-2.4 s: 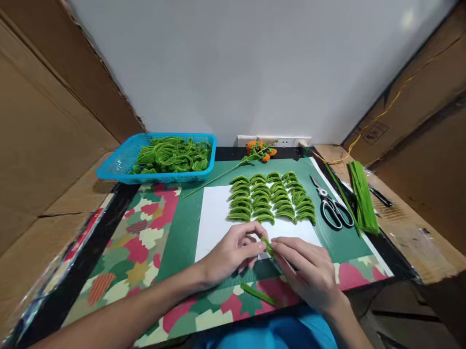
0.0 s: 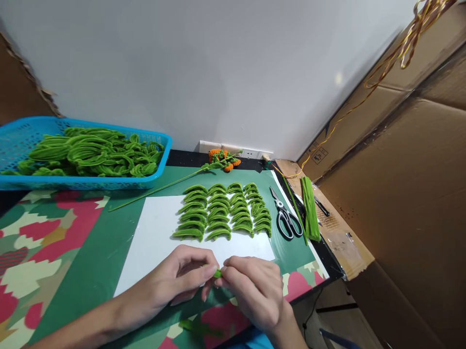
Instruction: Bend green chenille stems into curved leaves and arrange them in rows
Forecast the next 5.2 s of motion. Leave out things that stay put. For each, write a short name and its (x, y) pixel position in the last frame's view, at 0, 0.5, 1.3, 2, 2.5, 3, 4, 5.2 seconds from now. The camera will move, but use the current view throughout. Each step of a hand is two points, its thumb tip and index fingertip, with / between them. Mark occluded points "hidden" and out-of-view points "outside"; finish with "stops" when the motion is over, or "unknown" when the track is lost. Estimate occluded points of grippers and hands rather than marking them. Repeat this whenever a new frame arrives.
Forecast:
short green chenille leaf piece: (217, 273) (218, 277) (222, 260) (224, 268) (224, 261) (223, 265) (221, 264) (223, 272)
left hand: (216, 269)/(216, 283) (218, 281)/(219, 295) (224, 261)/(226, 272) (224, 269)/(227, 279) (225, 264)/(223, 275) (226, 267)/(220, 277) (224, 259)/(217, 271) (220, 270)/(217, 282)
right hand: (226, 282)/(217, 275) (225, 280)/(221, 278) (231, 261)/(223, 261) (231, 269)/(226, 279) (229, 266)/(223, 265) (231, 273)/(223, 277) (230, 268)/(222, 261) (230, 275)/(224, 276)

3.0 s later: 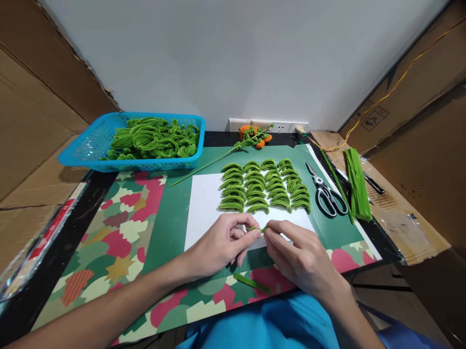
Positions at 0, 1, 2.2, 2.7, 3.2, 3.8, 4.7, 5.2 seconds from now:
short green chenille leaf piece: (262, 231) (261, 229) (263, 236) (257, 234) (259, 241) (258, 242) (261, 239) (262, 234)
left hand: (265, 232)/(260, 240) (263, 225)/(257, 235) (260, 235)/(258, 244) (265, 237)/(259, 242) (255, 240)/(260, 249) (258, 242)/(259, 252) (263, 241)/(261, 258) (261, 236)/(265, 246)
right hand: (270, 237)/(263, 240) (269, 234)/(262, 227) (270, 239)/(264, 240) (271, 240)/(263, 238) (261, 239)/(262, 257) (259, 241)/(261, 256) (263, 242)/(265, 256) (263, 233)/(267, 249)

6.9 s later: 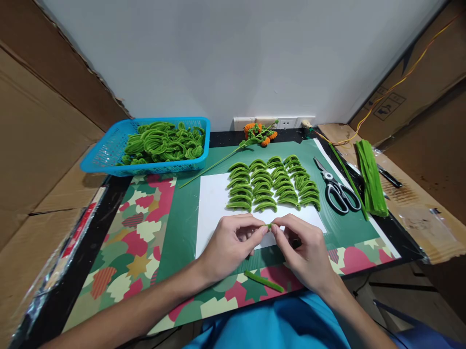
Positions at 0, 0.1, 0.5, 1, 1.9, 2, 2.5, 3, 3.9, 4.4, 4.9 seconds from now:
short green chenille leaf piece: (269, 227) (270, 228) (267, 230) (268, 233) (270, 226) (268, 225) (269, 221) (270, 224) (314, 212) stops
left hand: (268, 229)/(272, 238) (266, 230)/(268, 244) (264, 232)/(267, 250) (265, 239)/(264, 256) (265, 231)/(266, 246) (263, 230)/(265, 242) (261, 224)/(262, 238) (262, 229)/(267, 233) (262, 226)/(266, 230) (263, 230)/(268, 238) (263, 231)/(269, 237)
right hand: (275, 228)/(271, 233) (274, 231)/(270, 238) (271, 233)/(267, 241) (271, 236)/(271, 251) (277, 230)/(271, 232) (275, 229)/(268, 227) (272, 227)/(263, 221) (274, 225)/(267, 226) (317, 214)/(312, 214) stops

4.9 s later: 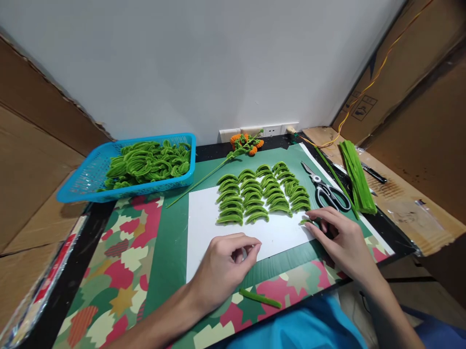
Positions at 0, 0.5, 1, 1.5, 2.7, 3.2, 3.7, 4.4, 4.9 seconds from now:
short green chenille leaf piece: (304, 222) (305, 221) (295, 229) (236, 238) (229, 223) stops
long green chenille stem: (339, 181) (339, 181) (339, 181) (339, 181) (339, 181) (337, 175) (351, 179) (320, 195) (233, 234)
left hand: (257, 245)/(264, 251) (247, 223)/(253, 230) (241, 228)/(248, 242) (256, 260)/(252, 283) unknown
right hand: (308, 222)/(305, 218) (309, 223)/(306, 221) (299, 228)/(297, 232) (246, 242)/(244, 245) (311, 193)/(305, 195) (356, 211)/(354, 212) (398, 207)/(402, 209) (367, 256)/(373, 254) (325, 263)/(326, 273)

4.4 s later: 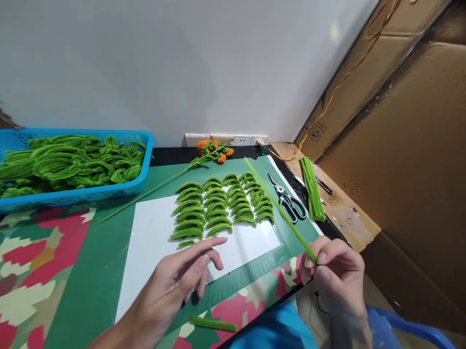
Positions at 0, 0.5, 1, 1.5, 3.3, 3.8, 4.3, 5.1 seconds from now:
long green chenille stem: (280, 210) (187, 258) (236, 247) (214, 314) (189, 294) (190, 294) (191, 292) (192, 288)
left hand: (207, 253)/(222, 240) (200, 246)/(219, 247) (203, 243)/(216, 251) (208, 262)/(208, 290) unknown
right hand: (317, 267)/(321, 265) (284, 278)/(285, 288) (305, 231)/(304, 233) (257, 264)/(242, 253) (227, 256)/(225, 256) (310, 212)/(368, 201) (282, 237)/(283, 218) (284, 235)/(316, 202)

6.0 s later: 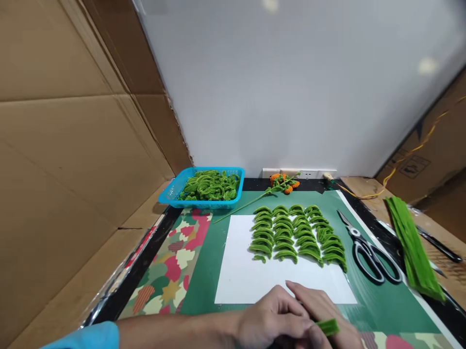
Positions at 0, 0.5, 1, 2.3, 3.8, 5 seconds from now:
long green chenille stem: (302, 335) (305, 305) (312, 304) (327, 306) (339, 320) (359, 325)
left hand: (317, 329)/outside (315, 302)/(303, 335) (312, 295)/(293, 325) (317, 286)/(303, 318) (308, 271)/(289, 298) (328, 305)/(293, 311)

